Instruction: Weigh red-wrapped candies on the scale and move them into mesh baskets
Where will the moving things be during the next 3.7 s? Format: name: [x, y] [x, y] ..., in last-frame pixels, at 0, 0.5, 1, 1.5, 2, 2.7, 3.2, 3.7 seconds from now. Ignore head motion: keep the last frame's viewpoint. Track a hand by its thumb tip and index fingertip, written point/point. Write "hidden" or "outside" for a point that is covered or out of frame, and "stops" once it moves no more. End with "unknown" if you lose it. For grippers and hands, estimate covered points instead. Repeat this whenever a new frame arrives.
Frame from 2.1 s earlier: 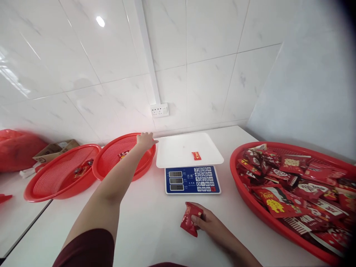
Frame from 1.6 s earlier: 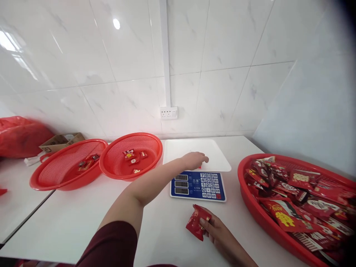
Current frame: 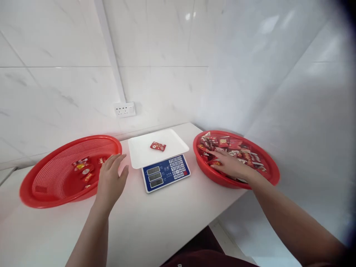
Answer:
large red and yellow snack packet: hidden [222, 147] [188, 155] [171, 146] [172, 148] stops
red packet with white dots: hidden hidden [177, 158] [139, 156] [121, 152] [133, 154] [137, 154] [138, 155]
bunch of red and pink candy packets: hidden hidden [174, 155] [129, 155] [110, 150] [124, 151] [127, 151] [128, 151]
left hand: [126, 165]/[126, 155] [163, 164]/[165, 161] [169, 164]/[171, 156] [135, 153]/[138, 149] [114, 150]/[118, 146] [128, 152]/[133, 146] [134, 152]/[138, 147] [135, 152]/[139, 147]
right hand: [211, 164]/[207, 153] [220, 149]/[216, 142] [180, 151]/[176, 143] [167, 142]/[166, 135] [209, 145]/[206, 142] [206, 161]/[208, 161] unknown

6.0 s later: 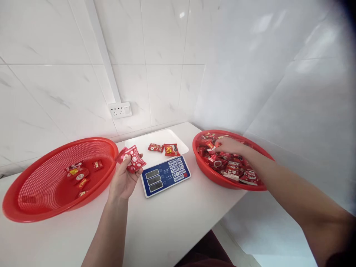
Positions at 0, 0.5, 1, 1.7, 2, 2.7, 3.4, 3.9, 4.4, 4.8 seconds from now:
large red and yellow snack packet: [171, 150] [171, 150] [171, 150] [171, 150] [171, 150] [171, 150] [171, 150] [170, 150] [180, 142] [232, 137]
red packet with white dots: [134, 158] [130, 158] [127, 157] [126, 158] [123, 157] [118, 157] [123, 158] [125, 157] stops
bunch of red and pink candy packets: [123, 156] [118, 156] [115, 156] [114, 156] [111, 155] [107, 155] [113, 155] [114, 155] stops
small orange-red candy: hidden [220, 131] [167, 137] [163, 143] stops
dark red candy packet: hidden hidden hidden hidden [174, 142] [164, 141] [144, 152] stops
left hand: [131, 156]/[134, 149] [126, 156]/[131, 150] [122, 155]/[127, 150] [121, 155]/[126, 151] [118, 155]/[124, 151] [111, 154]/[117, 147] [118, 155]/[123, 150] [120, 155]/[126, 151] stops
right hand: [213, 151]/[218, 151] [211, 137]/[215, 138] [160, 142]/[164, 143] [160, 138]/[161, 135] [167, 135]/[167, 136] [164, 144]/[162, 136] [180, 161]/[173, 150] [179, 156]/[175, 154] [189, 137]/[186, 139] [237, 129]/[228, 127]

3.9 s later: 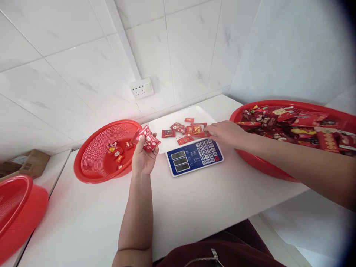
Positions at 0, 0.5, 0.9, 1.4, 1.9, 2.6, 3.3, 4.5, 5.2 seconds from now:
large red and yellow snack packet: [197, 131] [211, 120] [306, 107] hidden hidden hidden hidden hidden hidden
red packet with white dots: [149, 139] [151, 140] [151, 140] [151, 140] [151, 140] [150, 139] [145, 138] [166, 141] [166, 141]
bunch of red and pink candy packets: [139, 136] [140, 138] [140, 137] [141, 137] [140, 136] [136, 138] [133, 137] [151, 138] [129, 142]
orange-red candy with yellow lettering: hidden hidden hidden hidden hidden [220, 107] [256, 158] [234, 164] [230, 168]
small red candy with white print: hidden hidden hidden hidden hidden [204, 124] [198, 133] stops
left hand: [144, 137]/[149, 133] [145, 137]/[149, 131] [146, 137]/[150, 131] [148, 138]/[151, 130] [147, 138]/[150, 131] [144, 137]/[148, 132] [137, 136]/[143, 130] [153, 136]/[152, 131] [119, 140]/[127, 134]
right hand: [210, 137]/[204, 134] [225, 113]/[219, 117] [321, 92]/[299, 92] unknown

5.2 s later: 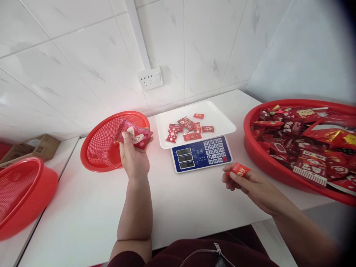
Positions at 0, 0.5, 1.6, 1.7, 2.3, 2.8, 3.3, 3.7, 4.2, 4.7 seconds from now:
bunch of red and pink candy packets: [134, 134] [182, 150] [133, 139] [131, 138] [120, 142] [196, 173] [202, 190] [208, 195] [214, 198] [209, 199]
small orange-red candy: [199, 116] [199, 116] [197, 115] [197, 115] [234, 167] [225, 187] [216, 183] [221, 186] [225, 187] [222, 189]
orange-red candy with yellow lettering: [240, 171] [236, 173] hidden hidden [223, 167] [215, 193] [208, 192] [213, 197] [219, 200] [212, 200]
red mesh basket: [22, 193] [22, 193] [22, 193] [22, 193] [22, 193] [22, 193] [22, 193] [22, 193] [22, 193] [84, 151]
left hand: [123, 131]/[132, 126] [181, 144]/[187, 143] [125, 131]/[131, 130] [122, 132]/[129, 130] [110, 134]/[118, 131] [199, 171]/[201, 170] [197, 185]/[199, 177] [189, 142]/[182, 132] [188, 134]/[177, 123] [114, 159]/[106, 157]
right hand: [230, 170]/[225, 173] [225, 173]/[217, 176] unknown

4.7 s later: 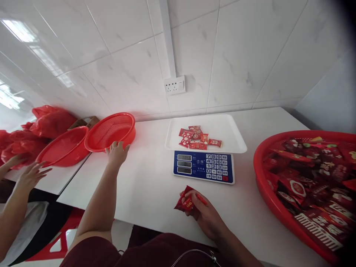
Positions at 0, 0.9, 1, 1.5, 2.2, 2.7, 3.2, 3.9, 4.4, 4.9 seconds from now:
red packet with white dots: [186, 139] [186, 139] [186, 139] [186, 139] [186, 139] [186, 139] [186, 139] [185, 141] [161, 123] [134, 151]
bunch of red and pink candy packets: [186, 202] [183, 195] [183, 195] [185, 199] [187, 201] [186, 200] [192, 194] [190, 196] stops
small orange-red candy: [202, 199] [197, 191] [197, 191] [200, 195] [203, 197] [201, 196] [203, 195] stops
orange-red candy with yellow lettering: [189, 203] [184, 195] [184, 195] [188, 200] [190, 203] [189, 201] [194, 195] [192, 197] stops
dark red candy packet: [185, 133] [185, 133] [185, 133] [185, 133] [185, 133] [185, 133] [185, 133] [187, 133] [163, 121] [123, 152]
long red candy packet: [198, 146] [198, 146] [198, 146] [198, 146] [198, 146] [198, 146] [198, 146] [198, 146] [198, 146] [201, 139]
small red candy with white print: [215, 142] [215, 142] [215, 142] [213, 142] [207, 136] stops
red mesh basket: [111, 133] [128, 138] stops
left hand: [128, 144]/[124, 142] [151, 146]/[152, 141] [155, 147]/[155, 142] [212, 166]/[219, 150] [186, 134]/[185, 128] [182, 139]/[183, 130] [188, 168]/[188, 169] [190, 139]/[188, 124] [162, 127]/[164, 119] [210, 147]/[210, 130]
right hand: [192, 192]/[186, 198] [189, 185]/[184, 192] [190, 185]/[185, 193] [192, 187]/[186, 195] [193, 188]/[187, 198] [192, 190]/[187, 196] [200, 184]/[194, 188] [197, 184]/[192, 190] stops

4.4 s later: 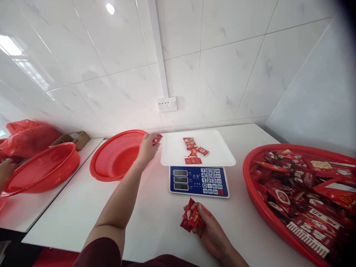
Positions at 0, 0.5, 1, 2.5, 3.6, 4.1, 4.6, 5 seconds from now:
red packet with white dots: [156, 139] [129, 168] stops
bunch of red and pink candy packets: [190, 217] [190, 217] [189, 218] [194, 151] hidden hidden hidden hidden
orange-red candy with yellow lettering: [195, 217] [194, 219] [194, 221] [170, 158] [165, 149] stops
dark red candy packet: [157, 137] [116, 170] [116, 170] [116, 170] [116, 170] [116, 170] [116, 170] hidden
long red candy packet: [193, 160] [195, 154] [197, 148] [112, 165] [112, 165] [112, 165] hidden hidden
small red candy with white print: [203, 151] [203, 151] [200, 149] [143, 156] stops
red packet with yellow cartoon: hidden hidden hidden hidden [255, 178] [217, 140] [175, 163] [175, 163]
left hand: [159, 144]/[160, 136] [205, 162]/[203, 145] [202, 151]/[200, 148] [149, 152]/[155, 147] [148, 152]/[153, 148] [151, 153]/[155, 149] [153, 154]/[156, 149] [183, 183]/[189, 174]
right hand: [197, 202]/[192, 210] [197, 202]/[191, 211] [195, 203]/[190, 211] [195, 140]/[193, 140] [270, 179]/[266, 162] [251, 135]/[247, 134] unknown

